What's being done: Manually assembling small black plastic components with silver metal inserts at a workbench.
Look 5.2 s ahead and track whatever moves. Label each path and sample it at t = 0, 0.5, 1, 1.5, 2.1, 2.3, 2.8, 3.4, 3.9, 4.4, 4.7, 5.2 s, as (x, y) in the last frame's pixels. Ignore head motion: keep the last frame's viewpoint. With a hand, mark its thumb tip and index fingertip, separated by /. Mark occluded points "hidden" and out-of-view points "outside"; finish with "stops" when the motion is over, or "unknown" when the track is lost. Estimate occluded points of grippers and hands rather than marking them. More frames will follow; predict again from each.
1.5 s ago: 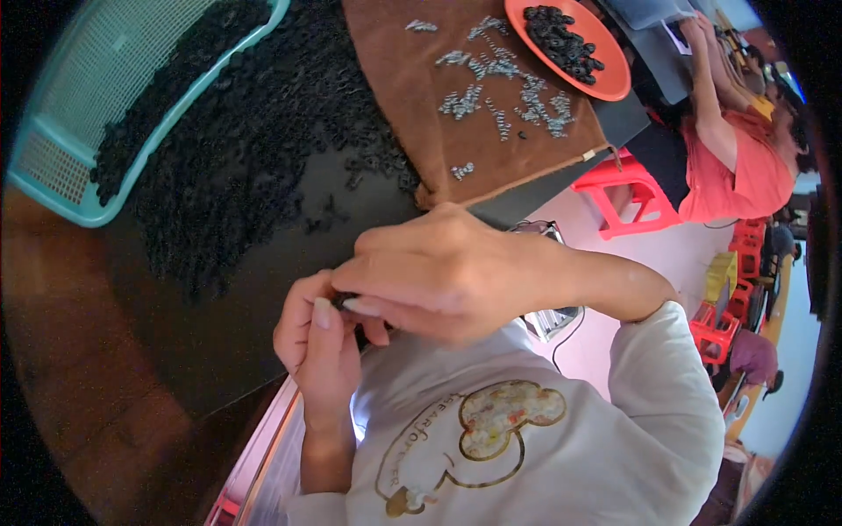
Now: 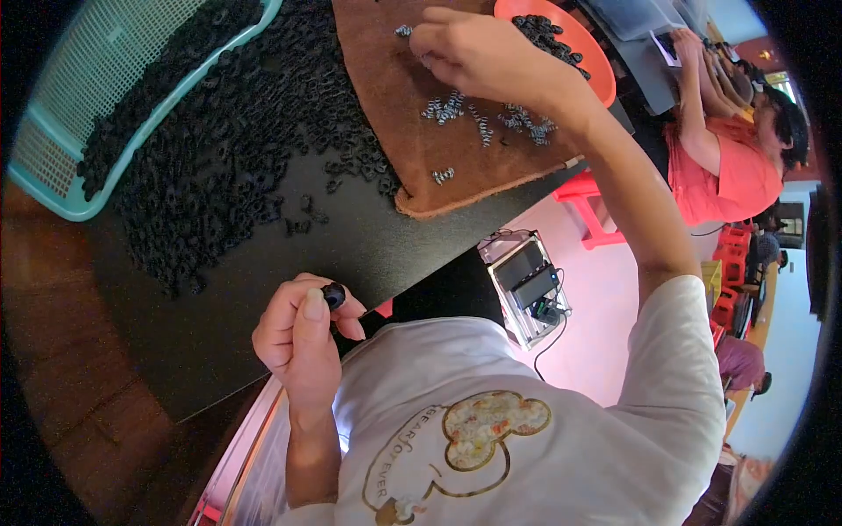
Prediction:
black plastic cord-lock housing: (333, 295) (306, 286) (298, 280) (289, 280) (311, 289) (320, 288) (325, 285) (289, 279) (292, 275) (302, 269) (312, 269) (317, 271)
small silver spring: hidden hidden (311, 265) (282, 283) (314, 287) (324, 288) (329, 284) (292, 277) (295, 273) hidden hidden hidden
black plastic plunger: hidden hidden hidden hidden hidden hidden hidden (290, 215) (298, 250) (301, 258) (309, 262) (323, 263)
left hand: (309, 294)/(337, 297) (283, 292)/(314, 286) (271, 289)/(308, 280) (259, 285)/(302, 278) (284, 289)/(317, 279) (295, 290)/(328, 289) (300, 287)/(332, 288) (263, 282)/(301, 283) (262, 281)/(301, 274) (274, 271)/(311, 266) (285, 269)/(317, 267) (297, 271)/(322, 264)
right hand: (431, 59)/(426, 49) (431, 59)/(442, 73) (322, 241)/(324, 239) (306, 284)/(301, 273) (329, 295)/(295, 274) (342, 236)/(327, 217) (312, 196)/(284, 177) (311, 223)/(303, 206) (312, 264)/(309, 253) (319, 254)/(320, 251) (327, 263)/(333, 263) (341, 267)/(350, 270)

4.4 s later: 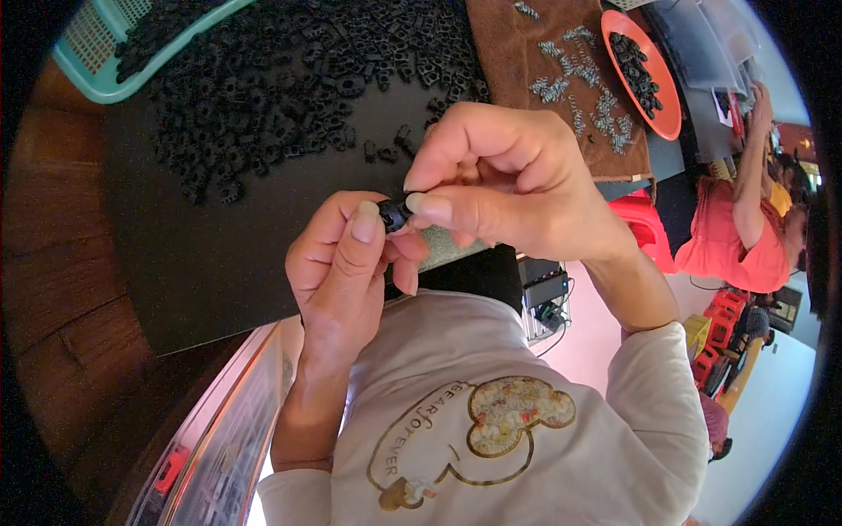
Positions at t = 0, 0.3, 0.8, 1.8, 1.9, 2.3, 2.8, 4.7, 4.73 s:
black plastic cord-lock housing: (391, 216) (402, 219) (415, 224) (436, 222) (438, 223) (426, 227) (423, 227) hidden hidden
black plastic plunger: (407, 204) (415, 211) (424, 216) hidden hidden hidden (422, 209) hidden hidden
left hand: (358, 210)/(399, 215) (373, 210)/(405, 218) (389, 217)/(412, 216) (416, 225)/(439, 233) (419, 228)/(442, 233) (416, 233)/(436, 234) (408, 247)/(425, 221) (421, 237)/(441, 249) (421, 236)/(440, 247)
right hand: (431, 205)/(433, 201) (437, 218)/(446, 220) (449, 227)/(464, 233) (447, 255)/(452, 198) (450, 246)/(454, 199) (440, 240)/(436, 197) (434, 244)/(442, 205) (543, 80)/(530, 59) (520, 83)/(504, 63)

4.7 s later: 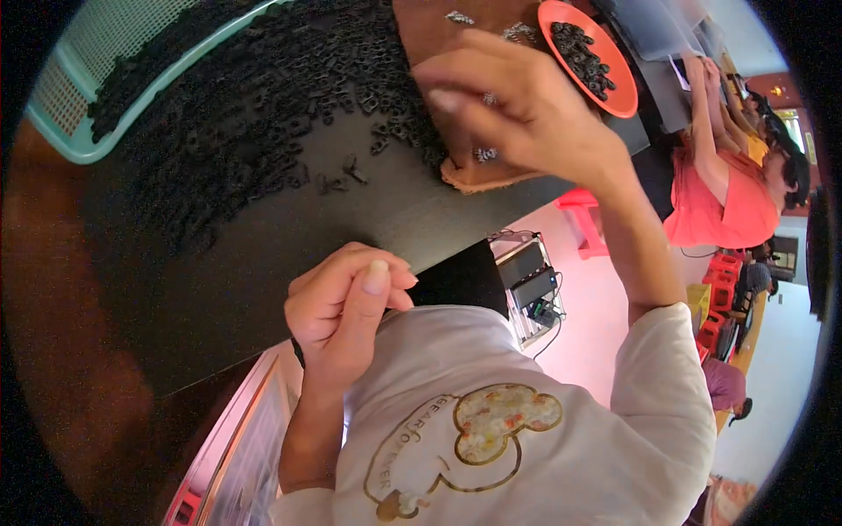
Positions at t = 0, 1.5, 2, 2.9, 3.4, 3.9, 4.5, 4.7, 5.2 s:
black plastic cord-lock housing: hidden (340, 241) (327, 275) (330, 264) (330, 258) (318, 254) (299, 246) (307, 250) (341, 264)
small silver spring: hidden hidden hidden hidden (516, 75) (460, 115) (353, 205) (312, 245) (349, 264)
left hand: (374, 266)/(396, 274) (302, 253)/(347, 231) (293, 279)/(323, 257) (304, 265)/(330, 262) (301, 258)/(330, 257) (286, 253)/(323, 250) (265, 251)/(303, 238) (268, 253)/(305, 240) (311, 262)/(348, 245)
right hand: (454, 96)/(436, 79) (364, 261)/(338, 225) (370, 283)/(349, 254) (537, 94)/(528, 79) (524, 85)/(529, 71) (442, 147)/(446, 140) (306, 259)/(295, 239) (326, 272)/(304, 236) (354, 284)/(322, 247)

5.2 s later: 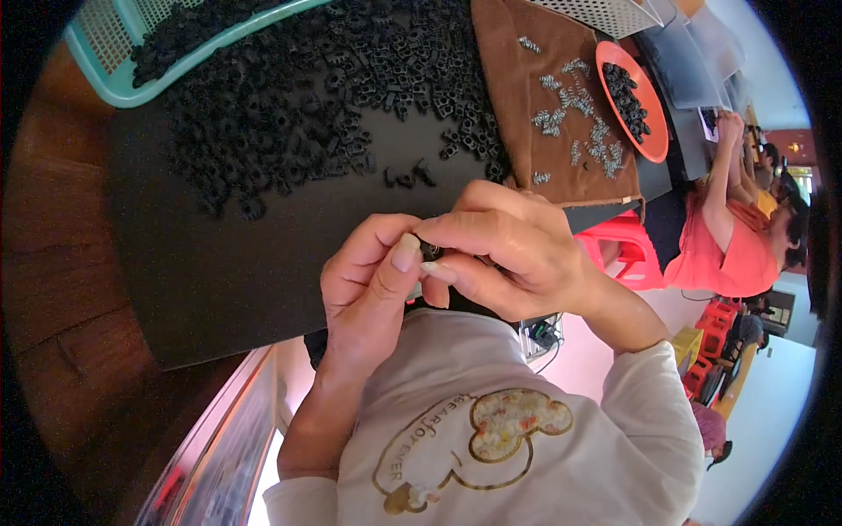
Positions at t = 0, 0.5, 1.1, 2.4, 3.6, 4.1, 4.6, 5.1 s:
black plastic cord-lock housing: (429, 249) (429, 251) (429, 261) (413, 242) (435, 251) (439, 247) (453, 246) (455, 253)
small silver spring: (433, 250) (434, 251) (434, 262) (418, 240) hidden hidden hidden hidden
black plastic plunger: hidden hidden (414, 131) (438, 226) (445, 245) (449, 236) (452, 231) hidden
left hand: (400, 242)/(430, 233) (401, 249)/(429, 237) (403, 253)/(428, 252) (382, 239)/(411, 237) (417, 252)/(424, 244) (420, 247)/(431, 243) (441, 245)/(455, 252) (437, 253)/(456, 251)
right hand: (437, 268)/(421, 229) (439, 124)/(437, 110) (446, 139)/(440, 128) (461, 230)/(461, 225) (463, 254)/(470, 260) (469, 243)/(473, 241) (471, 244)/(464, 228) (468, 273)/(471, 231)

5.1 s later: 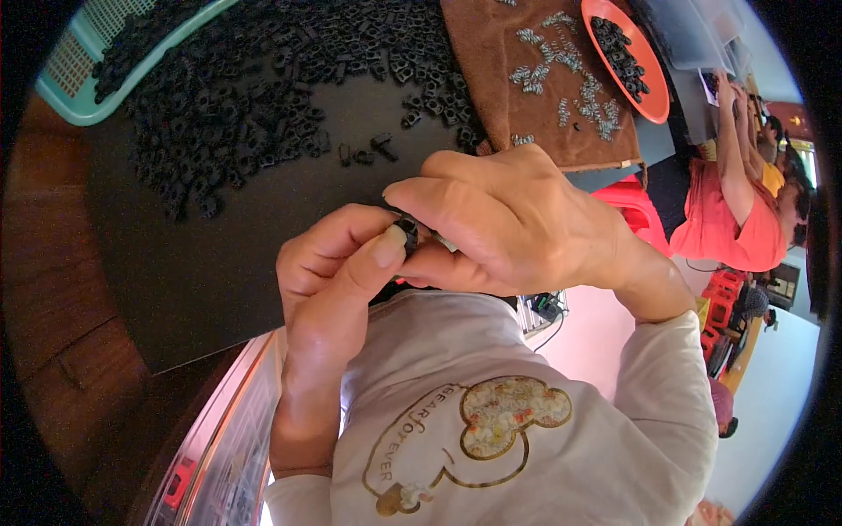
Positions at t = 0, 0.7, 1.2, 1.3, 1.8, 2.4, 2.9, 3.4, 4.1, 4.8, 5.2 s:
black plastic cord-lock housing: (407, 237) (395, 216) (382, 222) (386, 226) (541, 101) hidden hidden hidden hidden hidden hidden
black plastic plunger: hidden hidden (379, 201) (410, 179) (547, 91) hidden hidden hidden hidden hidden hidden
black plastic cord-lock housing: hidden hidden hidden hidden hidden hidden hidden hidden (321, 195) (324, 229) (346, 240)
left hand: (381, 240)/(408, 234) (373, 233)/(389, 218) (360, 233)/(388, 218) (363, 232)/(385, 218) (371, 239)/(407, 235) (375, 227)/(414, 237) (381, 225)/(409, 235) (366, 224)/(406, 231) (301, 211)/(353, 185) (296, 227)/(339, 227) (317, 234)/(356, 237)
right hand: (429, 258)/(421, 209) (406, 236)/(412, 205) (411, 234)/(411, 190) (412, 244)/(424, 213) (538, 132)/(555, 83) (562, 47)/(558, 27) (302, 138)/(264, 106) (253, 137)/(211, 118) (351, 217)/(316, 170) (529, 79)/(527, 58) (566, 77)/(563, 60)

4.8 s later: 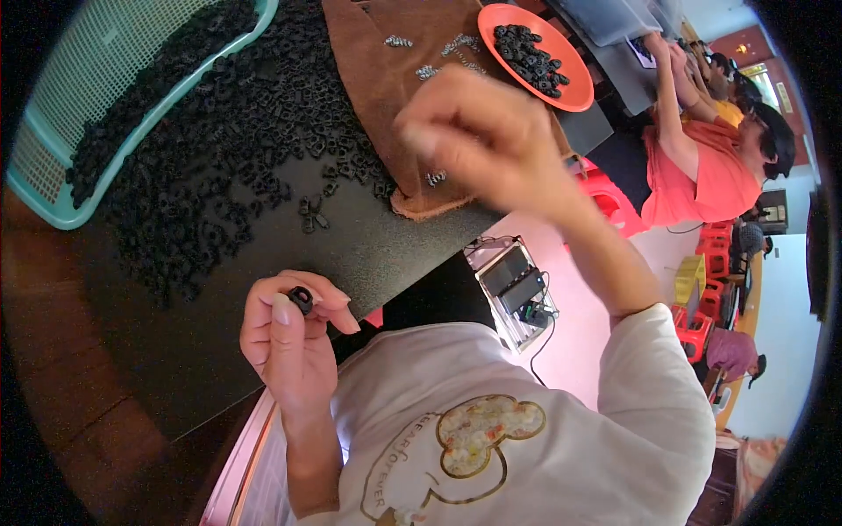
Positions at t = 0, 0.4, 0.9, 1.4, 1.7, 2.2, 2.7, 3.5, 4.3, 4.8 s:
black plastic cord-lock housing: (300, 300) (317, 305) (321, 309) (315, 299) (310, 302) (308, 302) (332, 309) (321, 305) (312, 299) (314, 301)
small silver spring: hidden hidden (464, 115) (392, 230) (310, 297) (311, 300) (337, 308) (326, 304) (317, 297) (319, 300)
black plastic plunger: hidden hidden hidden hidden hidden hidden hidden (294, 183) (323, 242) (329, 311)
left hand: (281, 303)/(311, 296) (296, 304)/(324, 301) (301, 309)/(326, 304) (292, 302)/(321, 294) (280, 307)/(312, 287) (274, 301)/(308, 290) (307, 310)/(333, 298) (298, 306)/(328, 300) (284, 303)/(317, 297) (281, 301)/(316, 291)
right hand: (420, 154)/(416, 135) (475, 118)/(470, 103) (480, 123)/(471, 110) (406, 214)/(394, 205) (322, 286)/(311, 288) (333, 310)/(310, 284) (349, 276)/(330, 254) (311, 191)/(297, 175) (343, 249)/(317, 238) (348, 307)/(336, 304)

